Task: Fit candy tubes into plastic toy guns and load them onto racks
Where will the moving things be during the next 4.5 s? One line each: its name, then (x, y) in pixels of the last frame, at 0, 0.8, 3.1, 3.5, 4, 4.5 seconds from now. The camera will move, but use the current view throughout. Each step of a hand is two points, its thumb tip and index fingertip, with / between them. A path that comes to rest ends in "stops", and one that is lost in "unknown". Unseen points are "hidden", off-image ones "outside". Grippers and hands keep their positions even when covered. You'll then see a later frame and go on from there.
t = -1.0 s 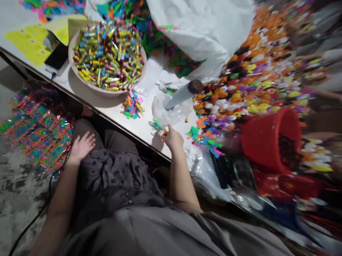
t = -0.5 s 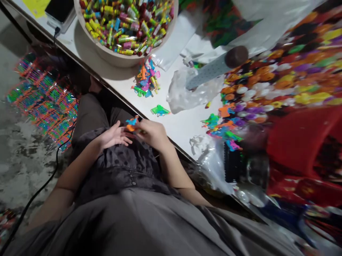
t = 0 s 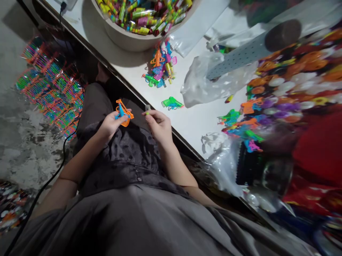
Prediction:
green candy tube: (148, 111) (145, 118) hidden hidden hidden hidden
green and blue toy gun: (172, 104) (172, 104) (168, 104) (149, 100) (99, 100) (74, 76)
left hand: (130, 116)/(130, 112) (132, 117)/(127, 117) (110, 109)/(116, 99) (119, 106)/(117, 97) (97, 98)/(104, 96) (73, 76)/(76, 72)
right hand: (145, 115)/(142, 116) (140, 117)/(144, 117) (174, 103)/(176, 102) (156, 98)/(155, 101) (140, 114)/(138, 104) (146, 111)/(142, 109)

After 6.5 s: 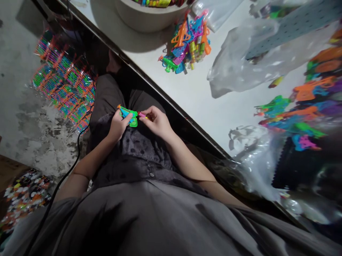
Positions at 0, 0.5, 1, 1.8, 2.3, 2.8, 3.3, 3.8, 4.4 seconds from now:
green and blue toy gun: (129, 116) (135, 113) (137, 107) (202, 32) stops
pink candy tube: (143, 115) (146, 114) (149, 110) hidden hidden hidden hidden hidden hidden
green toy gun: hidden hidden hidden hidden hidden outside (149, 109) (131, 108) (127, 115)
yellow candy tube: hidden hidden hidden hidden hidden outside (150, 139) (150, 118) (146, 108)
left hand: (134, 113)/(128, 114) (139, 110)/(134, 111) (145, 102)/(140, 102) unknown
right hand: (139, 119)/(142, 116) (143, 118)/(146, 116) (145, 113)/(148, 110) outside unknown

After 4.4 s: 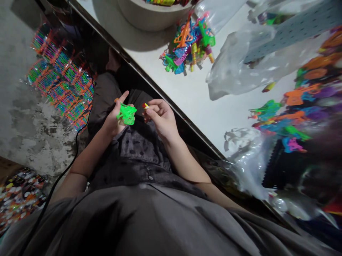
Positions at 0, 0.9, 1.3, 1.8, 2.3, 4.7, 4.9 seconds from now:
green toy gun: (127, 114) (132, 111) (129, 112) (126, 111) (197, 28) hidden hidden
yellow candy tube: (146, 107) (150, 108) (148, 111) (143, 111) (209, 41) hidden hidden
left hand: (122, 98)/(128, 93) (133, 107)/(130, 103) (131, 108)/(127, 106) (129, 106)/(123, 104) (113, 84)/(117, 82) (112, 82)/(119, 81) (115, 82)/(121, 80)
right hand: (147, 109)/(147, 106) (146, 108)/(144, 106) (142, 113)/(142, 111) (136, 112)/(136, 113) (216, 30)/(207, 37) unknown

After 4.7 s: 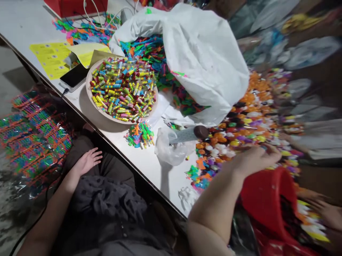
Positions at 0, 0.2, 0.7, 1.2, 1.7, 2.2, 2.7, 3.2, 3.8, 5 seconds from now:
green and orange toy gun: hidden hidden hidden (186, 100) (122, 157) (106, 163) (99, 166) (99, 170) (102, 172) (147, 128)
yellow candy tube: hidden hidden hidden hidden (130, 206) (140, 194) (134, 191) (124, 185) (124, 188) (161, 137)
blue candy tube: hidden (227, 109) hidden hidden hidden hidden (137, 185) (130, 185) (129, 188) hidden
left hand: (92, 150)/(98, 148) (95, 150)/(100, 148) (93, 147)/(100, 147) (95, 148)/(100, 147) (121, 171)/(122, 167) (109, 177)/(105, 174) (100, 174)/(97, 173) (112, 181)/(105, 176) (114, 182)/(106, 177) (87, 150)/(89, 149)
right hand: (253, 145)/(265, 142) (213, 114)/(223, 106) (172, 104)/(178, 105) (177, 100)/(172, 104) (122, 187)/(120, 185) (137, 180)/(137, 180) (133, 188)/(133, 182) (122, 189)/(123, 181) (120, 191)/(121, 184) (156, 137)/(159, 135)

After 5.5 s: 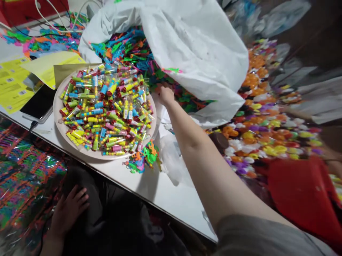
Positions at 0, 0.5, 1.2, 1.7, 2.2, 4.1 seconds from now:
green and orange toy gun: hidden (181, 83) outside outside outside hidden
left hand: (64, 190)/(76, 185) (67, 188)/(79, 182) outside outside outside/(118, 255) (75, 195)/(86, 186)
right hand: (158, 93)/(158, 86) (179, 80)/(173, 83) outside/(146, 251) outside outside (200, 82)/(188, 75)

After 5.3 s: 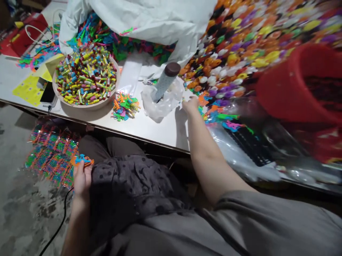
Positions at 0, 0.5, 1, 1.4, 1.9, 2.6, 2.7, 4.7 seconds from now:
orange and blue toy gun: (81, 161) (104, 149) (120, 162) (109, 162) (105, 162) (110, 162) (109, 162) hidden
yellow candy tube: hidden (203, 97) (157, 132) (124, 157) (120, 156) (121, 158) (120, 158) hidden
left hand: (83, 159)/(84, 160) (110, 150)/(104, 147) (121, 169)/(121, 161) (107, 161)/(104, 151) (112, 159)/(108, 160) (116, 160)/(113, 161) (116, 161)/(113, 162) (79, 157)/(85, 150)

